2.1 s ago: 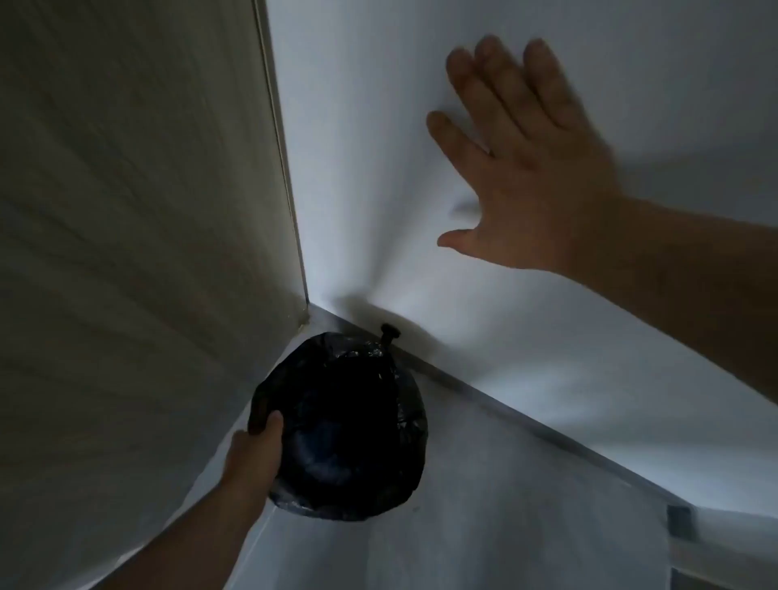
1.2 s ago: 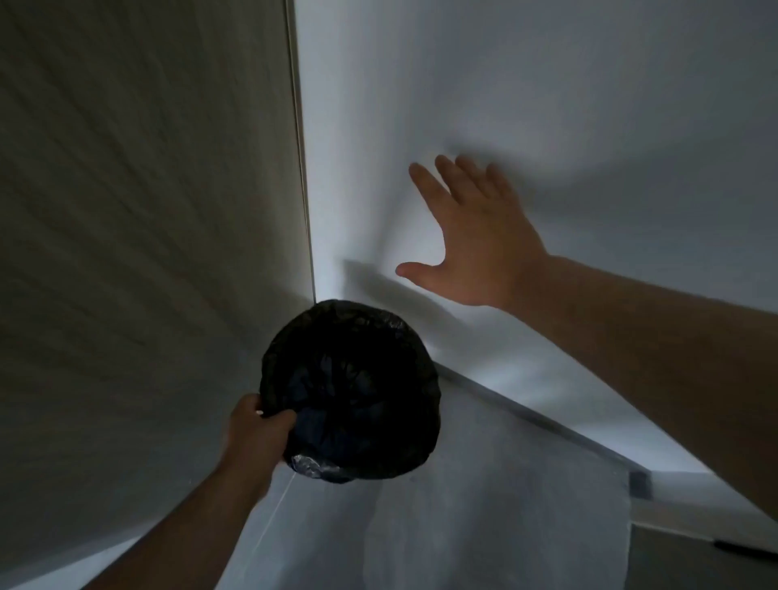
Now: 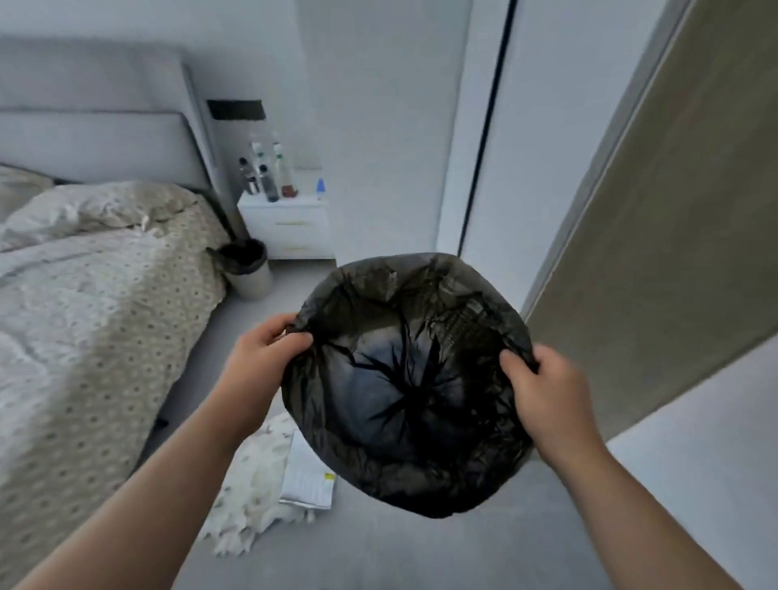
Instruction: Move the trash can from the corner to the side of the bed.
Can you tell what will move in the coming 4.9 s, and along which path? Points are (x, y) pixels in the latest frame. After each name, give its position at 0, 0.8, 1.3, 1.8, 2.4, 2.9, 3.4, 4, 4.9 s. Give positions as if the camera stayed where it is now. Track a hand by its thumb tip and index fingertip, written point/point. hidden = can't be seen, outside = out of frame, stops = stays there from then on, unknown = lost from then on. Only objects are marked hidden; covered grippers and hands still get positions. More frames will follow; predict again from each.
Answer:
trash can with black liner: (408, 383) (72, 347) (64, 273) (74, 270) (187, 356) (210, 388) (157, 441) (165, 464) (166, 464)
left hand: (316, 339)/(327, 322) outside outside outside (136, 344)/(138, 335) (168, 378)/(171, 374) (112, 447)/(116, 442) (125, 479)/(126, 473) (169, 463)/(187, 433)
right hand: (504, 349)/(514, 377) (135, 270)/(160, 290) (123, 213)/(139, 228) (125, 228)/(139, 245) (222, 328)/(228, 338) (244, 370)/(247, 379) (188, 410)/(190, 418) (188, 428)/(184, 428) (230, 438)/(238, 417)

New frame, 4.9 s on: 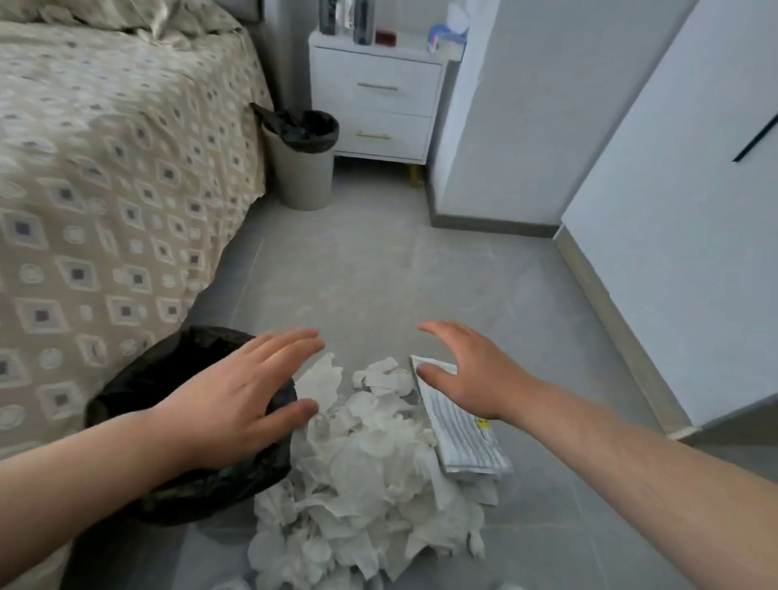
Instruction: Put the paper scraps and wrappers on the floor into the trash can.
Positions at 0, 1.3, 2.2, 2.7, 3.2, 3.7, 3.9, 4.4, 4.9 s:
silver foil pouch: (459, 422) (438, 375) (450, 322) (405, 317) (319, 280) (208, 351) (209, 356) (208, 386) (217, 390)
bunch of white paper scraps: hidden (376, 432) (272, 321) (183, 402) (156, 427) (156, 427) (156, 427) (156, 427) hidden
left hand: (318, 403)/(329, 333) (361, 437)/(369, 440) (253, 317)/(262, 297) (178, 375)/(174, 380) (156, 424)/(127, 380) (178, 463)/(133, 435) (182, 478)/(128, 431) (184, 469)/(125, 424) (175, 458)/(129, 422)
right hand: (417, 363)/(418, 321) (454, 397)/(459, 405) (467, 318)/(484, 322) (414, 307)/(428, 319) (329, 297)/(318, 289) (210, 383)/(209, 373) (196, 385)/(206, 370) (219, 383)/(231, 389) (219, 384)/(251, 319)

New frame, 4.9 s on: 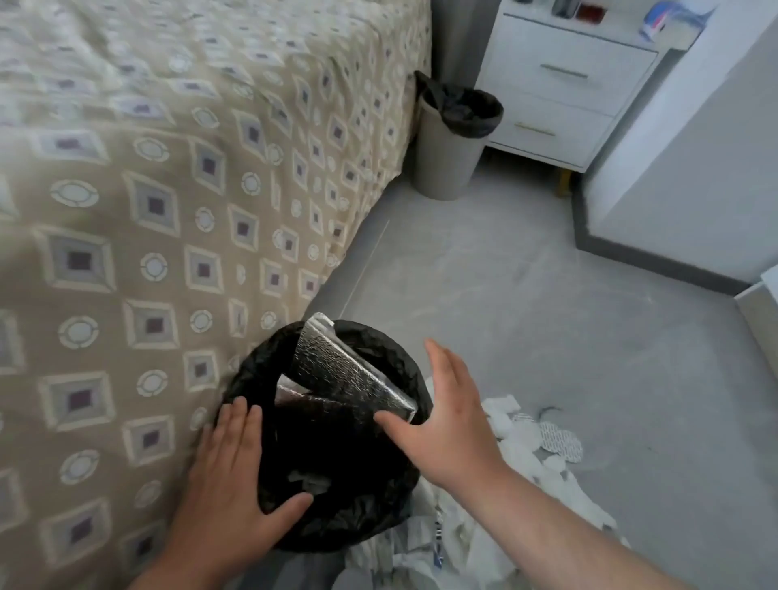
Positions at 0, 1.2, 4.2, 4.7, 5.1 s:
paper scraps with clear wrapper: hidden hidden hidden (330, 436) (330, 463)
bunch of white paper scraps: hidden hidden hidden (489, 432) (412, 395)
left hand: (307, 485)/(257, 412) (503, 550)/(492, 455) unknown
right hand: (376, 410)/(424, 333) outside/(574, 493) unknown

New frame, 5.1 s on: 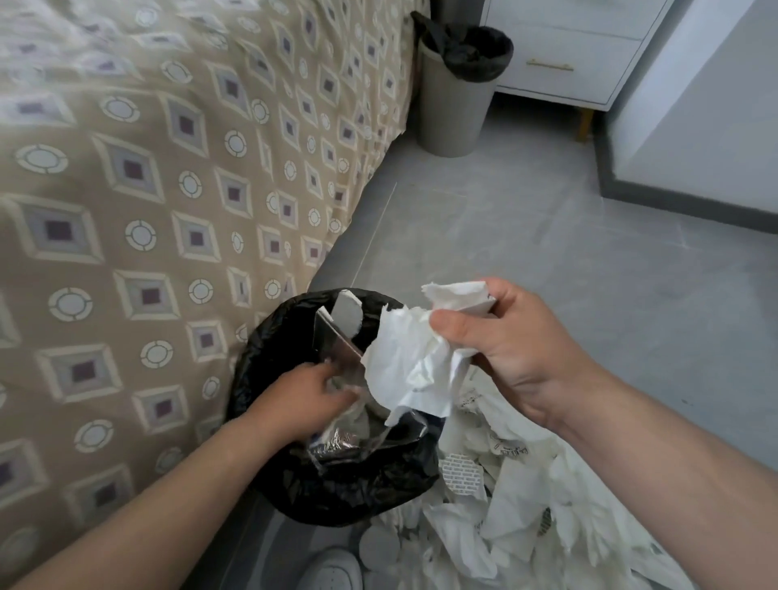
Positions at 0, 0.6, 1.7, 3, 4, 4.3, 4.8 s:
bunch of white paper scraps: (419, 353) (312, 389) (363, 381) (363, 381) (363, 381) hidden hidden
bunch of white paper scraps: hidden hidden (626, 475) (574, 459) (580, 372) (488, 294) (333, 368)
large crumpled white tissue: hidden hidden outside (631, 555) (679, 492) (714, 446) (629, 381)
left hand: (358, 392)/(345, 380) (285, 412)/(269, 357) (651, 521)/(621, 474) (530, 454)/(540, 465) (555, 375)/(565, 373) (463, 297)/(477, 284) (296, 381)/(313, 374)
right hand: (428, 325)/(430, 305) (315, 396)/(330, 334) (662, 473)/(648, 458) (643, 551)/(636, 520) (675, 442)/(666, 426) (696, 394)/(704, 374) (602, 301)/(588, 284)

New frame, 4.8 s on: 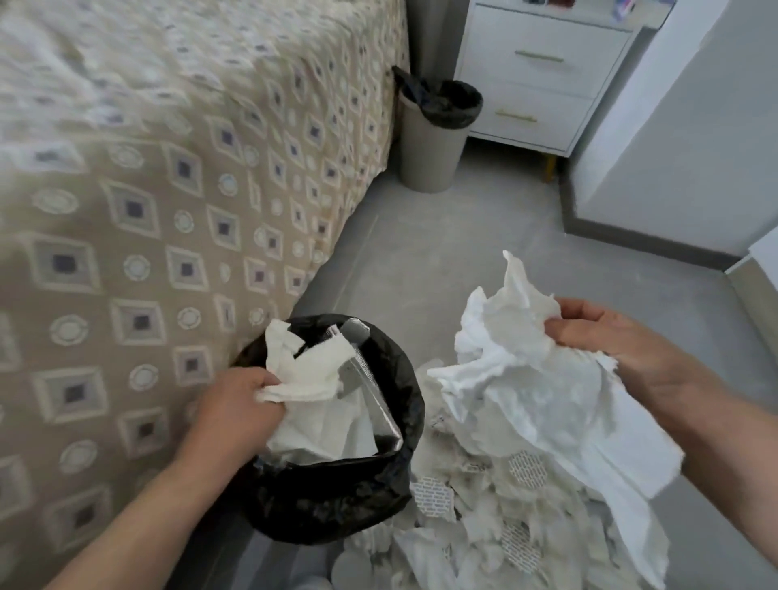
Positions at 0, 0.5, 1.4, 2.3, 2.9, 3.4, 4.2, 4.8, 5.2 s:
bunch of white paper scraps: (310, 389) (324, 409) hidden hidden hidden hidden hidden hidden hidden
large crumpled white tissue: (553, 395) (411, 361) (305, 398) (326, 391) (326, 391) hidden hidden hidden hidden
white tissue scrap: hidden hidden hidden (507, 431) (507, 443) (542, 386) (348, 428) (349, 423) hidden
crumpled white tissue: hidden hidden hidden (574, 480) (574, 480) (577, 497) (522, 452) (455, 354) (311, 394)
left hand: (275, 402)/(291, 395) (328, 413)/(323, 411) (265, 426)/(245, 377) (533, 490)/(529, 417) (482, 445)/(494, 454) (529, 386)/(532, 387) (312, 383)/(315, 383) (272, 430)/(256, 382) (280, 440)/(257, 394)
right hand: (536, 329)/(523, 315) (399, 309)/(389, 295) (308, 443)/(296, 384) (594, 506)/(584, 487) (544, 544)/(564, 488) (607, 507)/(597, 497) (526, 437)/(522, 433) (450, 336)/(452, 323) (327, 398)/(326, 361)

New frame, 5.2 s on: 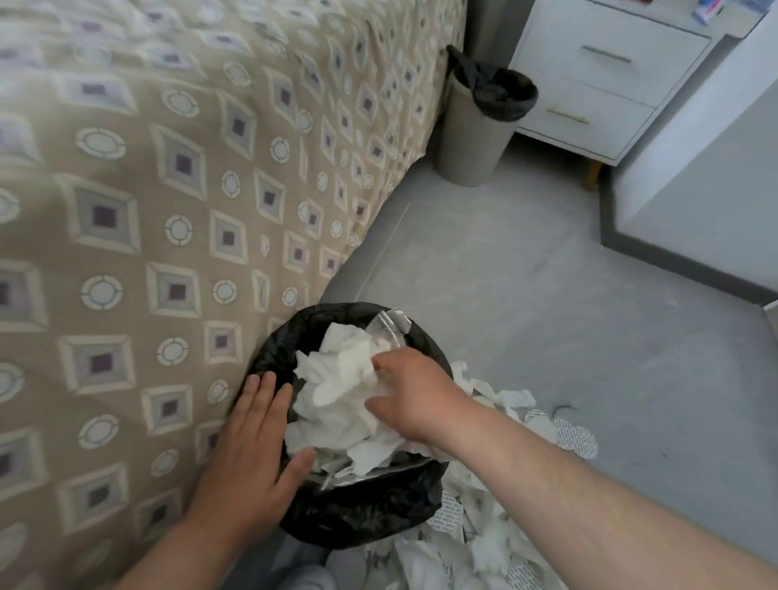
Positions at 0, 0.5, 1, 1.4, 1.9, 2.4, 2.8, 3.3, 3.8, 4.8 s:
crumpled white tissue: (344, 389) (335, 397) (389, 400) (389, 400) (389, 400) (389, 400) (389, 400) hidden hidden hidden
bunch of white paper scraps: hidden hidden hidden (517, 479) (517, 479) (515, 486) (549, 498) (490, 415) (382, 395) (355, 407)
small crumpled white tissue: hidden hidden hidden (604, 511) (604, 511) (575, 513) (633, 522) (657, 450) (614, 418) (487, 398)
left hand: (312, 438)/(286, 382) (312, 440)/(283, 381) (445, 477)/(421, 426) (550, 570)/(551, 496) (496, 541)/(500, 483) (490, 506)/(498, 515) (542, 462)/(547, 468) (488, 393)/(507, 387) (332, 393)/(332, 396) (330, 466)/(293, 363)
right hand: (363, 397)/(363, 356) (346, 471)/(345, 371) (582, 476)/(557, 446) (643, 553)/(624, 522) (621, 557)/(609, 528) (569, 540)/(554, 530) (648, 519)/(635, 518) (670, 447)/(659, 446) (617, 429)/(612, 426) (511, 413)/(497, 408)

